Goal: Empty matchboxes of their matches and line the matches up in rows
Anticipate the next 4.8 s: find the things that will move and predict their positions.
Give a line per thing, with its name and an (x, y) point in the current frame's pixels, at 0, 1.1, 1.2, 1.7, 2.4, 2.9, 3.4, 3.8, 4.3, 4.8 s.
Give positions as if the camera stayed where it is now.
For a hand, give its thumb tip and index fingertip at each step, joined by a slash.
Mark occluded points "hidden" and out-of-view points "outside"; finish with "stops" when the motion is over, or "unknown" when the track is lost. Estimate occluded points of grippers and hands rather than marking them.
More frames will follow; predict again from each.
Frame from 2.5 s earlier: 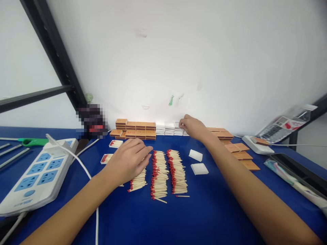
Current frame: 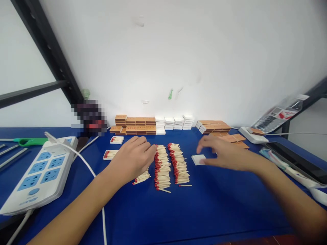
white matchbox tray: (199, 159) (170, 132) (170, 132) (170, 132) (170, 132) hidden hidden hidden hidden hidden
white matchbox tray: (117, 140) (117, 140) (117, 140) (118, 140) (125, 137) (145, 136) (145, 137) (144, 141) (145, 145) (144, 142)
left hand: (154, 152)/(153, 153) (147, 145)/(145, 147) (142, 143)/(141, 144) (119, 138)/(118, 136) (125, 140)/(126, 131) (140, 137)/(147, 130) (141, 140)/(148, 134) (143, 142)/(145, 141) unknown
right hand: (192, 153)/(192, 150) (180, 141)/(180, 145) (182, 143)/(182, 147) (180, 144)/(180, 148) (181, 145)/(181, 148) (152, 137)/(152, 134) (148, 140)/(148, 139) (148, 143)/(148, 140) (145, 148)/(149, 144) (146, 146)/(148, 139)

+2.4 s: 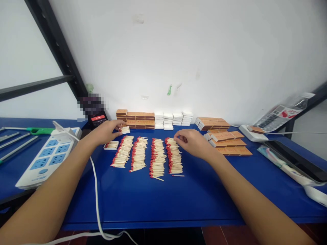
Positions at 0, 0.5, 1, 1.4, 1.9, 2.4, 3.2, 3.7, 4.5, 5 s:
white matchbox tray: (124, 130) (143, 129) (143, 130) (142, 133) (142, 137) (141, 133) (178, 130) (187, 133) stops
white matchbox tray: (111, 145) (111, 145) (111, 145) (111, 145) (111, 145) (111, 145) (111, 145) (111, 145) (127, 132) (157, 130)
left hand: (125, 133)/(126, 125) (139, 131)/(146, 125) (140, 134)/(147, 128) (142, 135)/(144, 134) unknown
right hand: (177, 139)/(177, 142) (150, 131)/(151, 128) (147, 134)/(147, 133) (146, 137)/(146, 134) (142, 140)/(147, 138) (143, 138)/(146, 133) (180, 129)/(179, 130) (189, 125)/(190, 131) (176, 126)/(176, 129) (157, 130)/(158, 132)

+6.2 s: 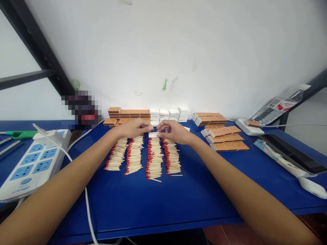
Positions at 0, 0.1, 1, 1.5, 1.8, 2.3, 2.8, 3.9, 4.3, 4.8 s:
white matchbox tray: (187, 129) (187, 129) (187, 129) (187, 129) (187, 129) (182, 128) (180, 123) hidden hidden hidden
white matchbox tray: (154, 135) (155, 134) (190, 139) (195, 141) (195, 135) (189, 131) hidden hidden hidden hidden
left hand: (154, 130)/(150, 135) (155, 127)/(149, 135) (155, 134)/(156, 135) (155, 134)/(156, 136) (156, 135)/(156, 137) (156, 135)/(156, 137) (155, 135)/(156, 137) (156, 135)/(156, 138) (155, 132)/(155, 134) (115, 118)/(113, 114)
right hand: (156, 136)/(158, 130) (157, 134)/(158, 129) (190, 132)/(193, 135) (199, 139)/(197, 139) (195, 131)/(195, 132) (186, 127)/(191, 130) (181, 120)/(183, 122) (181, 124)/(180, 126) (170, 131)/(169, 134) (173, 127)/(174, 130)

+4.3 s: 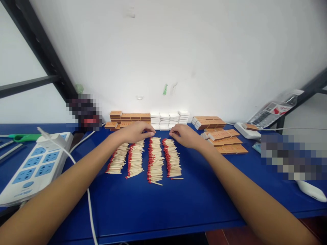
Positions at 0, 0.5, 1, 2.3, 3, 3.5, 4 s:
orange matchbox sleeve: (111, 125) (111, 125) (112, 123) (116, 117) hidden hidden hidden
stack of orange matchboxes: hidden hidden hidden (215, 134) (215, 134) (213, 132) (208, 132)
left hand: (156, 135)/(156, 137) (117, 122)/(115, 117) (112, 132)/(108, 126) (124, 114)/(109, 112) (131, 117)/(129, 117) (133, 134)/(131, 135) (132, 132)/(129, 134)
right hand: (170, 134)/(170, 137) (174, 130)/(174, 133) (174, 130)/(175, 133) (176, 129)/(177, 132) (220, 124)/(220, 122) (207, 136)/(206, 133) (202, 137)/(202, 134)

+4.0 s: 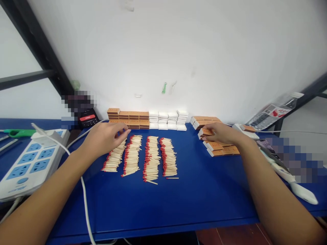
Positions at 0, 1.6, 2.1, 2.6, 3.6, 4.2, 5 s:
stack of orange matchboxes: (205, 133) (186, 139) stops
stack of orange matchboxes: (214, 149) (214, 149) (214, 149) (207, 151) (188, 155) stops
orange matchbox sleeve: hidden hidden hidden hidden (153, 142) (152, 144) (167, 131)
white tray of matches: hidden hidden hidden hidden hidden (140, 146) (108, 133)
left hand: (128, 131)/(126, 132) (129, 132)/(126, 133) (129, 132)/(127, 133) (130, 133)/(127, 134) (148, 150)/(148, 139) (148, 148)/(149, 141) (112, 135)/(109, 134)

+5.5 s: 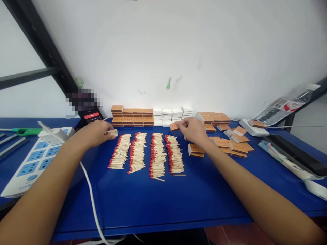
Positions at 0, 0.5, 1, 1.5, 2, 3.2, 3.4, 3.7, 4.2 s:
orange matchbox sleeve: (175, 126) (181, 132) (183, 131) (184, 130) (185, 129) (182, 128) (182, 128) (182, 128) hidden
orange matchbox sleeve: (197, 148) (197, 148) (197, 148) (197, 148) (197, 148) (197, 148) (197, 147) (189, 139) (162, 143)
left hand: (116, 135)/(112, 134) (115, 135)/(110, 136) (114, 136)/(112, 135) (112, 137)/(113, 133) (112, 140)/(112, 136) (110, 144)/(113, 136) (114, 143)/(116, 130) (138, 134)/(135, 120) (158, 150)/(159, 138)
right hand: (177, 121)/(182, 130) (183, 128)/(189, 133) (177, 128)/(174, 130) (172, 130)/(175, 134) (189, 132)/(185, 128) (184, 135)/(183, 133) (199, 152)/(198, 141) (189, 147)/(190, 141) (163, 149)/(159, 139)

